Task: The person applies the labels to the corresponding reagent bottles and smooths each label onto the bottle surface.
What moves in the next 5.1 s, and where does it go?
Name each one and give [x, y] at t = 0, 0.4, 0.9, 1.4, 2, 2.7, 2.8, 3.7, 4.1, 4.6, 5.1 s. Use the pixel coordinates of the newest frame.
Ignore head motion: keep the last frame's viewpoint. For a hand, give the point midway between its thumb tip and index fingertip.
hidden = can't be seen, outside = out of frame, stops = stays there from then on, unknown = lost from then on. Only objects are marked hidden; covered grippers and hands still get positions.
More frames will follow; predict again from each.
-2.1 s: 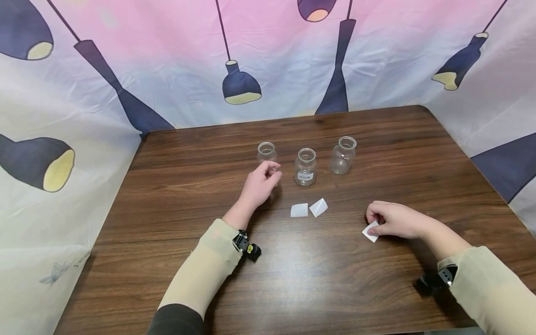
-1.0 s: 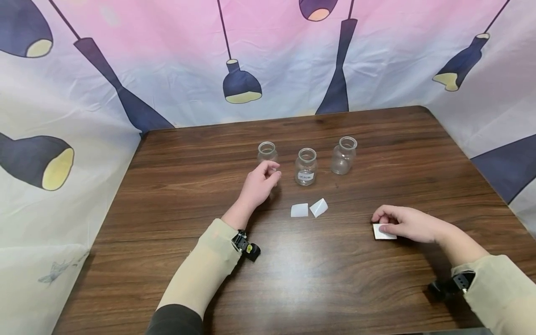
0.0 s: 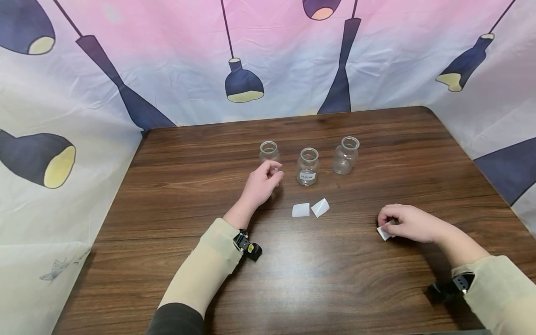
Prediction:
white printed adhesive label: [385, 232] [379, 230] [353, 213] [327, 201] [317, 193] [315, 189] [314, 189] [302, 187] [301, 186] [302, 183] [297, 188]
left hand: [275, 170] [274, 170] [278, 173] [289, 183] [300, 193] [298, 194] [297, 193] [287, 183] stops
right hand: [377, 229] [371, 227] [347, 209] [321, 197] [310, 190] [306, 185] [305, 185] [304, 187] [303, 187] [304, 188] [300, 184]

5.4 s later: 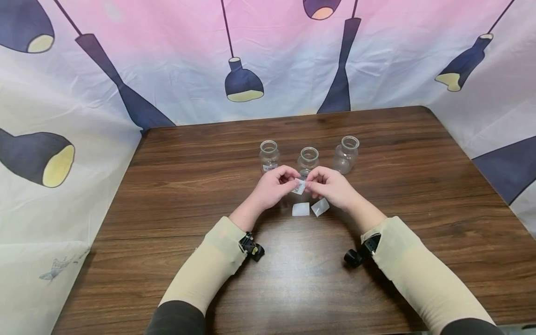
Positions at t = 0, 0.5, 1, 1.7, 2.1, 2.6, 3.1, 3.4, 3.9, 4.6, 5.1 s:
white printed adhesive label: [299, 187] [298, 187] [299, 187] [298, 186] [300, 187] [302, 186] [303, 185] [303, 181] [301, 178] [296, 174] [294, 173]
left hand: [291, 180] [291, 180] [290, 178] [291, 179] [295, 180] [299, 183] [294, 181] [290, 180] [286, 178] [280, 174] [277, 173]
right hand: [301, 184] [301, 184] [300, 184] [300, 185] [301, 183] [301, 182] [301, 182] [304, 181] [307, 181] [313, 180] [317, 181]

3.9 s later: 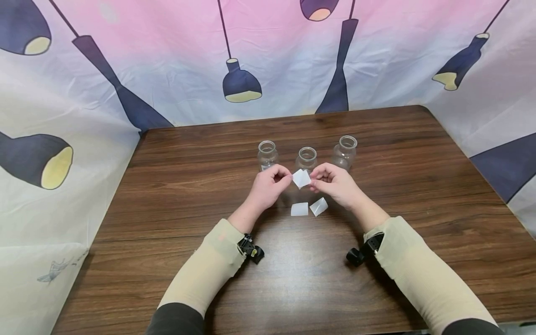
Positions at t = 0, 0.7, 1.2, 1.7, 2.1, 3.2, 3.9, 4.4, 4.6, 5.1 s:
white label backing paper: [305, 178] [308, 178] [314, 181] [313, 194] [313, 198] [305, 202] stops
left hand: [284, 178] [279, 174] [276, 173] [276, 173] [277, 173] [285, 176] [291, 178] [293, 180] stops
right hand: [306, 180] [312, 179] [315, 181] [313, 193] [314, 198] [307, 179] [302, 178] [299, 178] [299, 177] [304, 176]

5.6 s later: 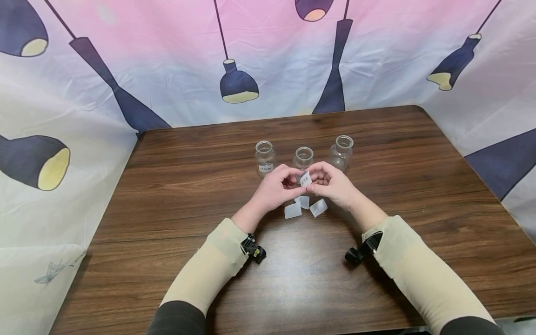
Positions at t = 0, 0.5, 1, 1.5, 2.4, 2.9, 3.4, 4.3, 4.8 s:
white printed adhesive label: [306, 179] [305, 178] [308, 177] [314, 177] [329, 170] [339, 167] [343, 166] stops
left hand: [298, 183] [296, 183] [296, 180] [299, 177] [317, 172] [324, 168] [330, 167] stops
right hand: [302, 181] [305, 178] [310, 175] [317, 175] [330, 169] [341, 165] stops

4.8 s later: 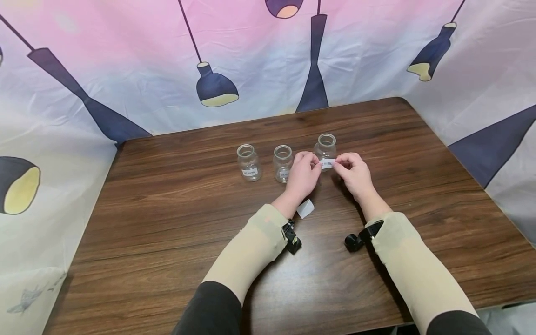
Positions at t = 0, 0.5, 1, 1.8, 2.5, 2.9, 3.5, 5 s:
right hand: [329, 163] [329, 163] [328, 162] [328, 162] [330, 160] [329, 159] [329, 159] [335, 152]

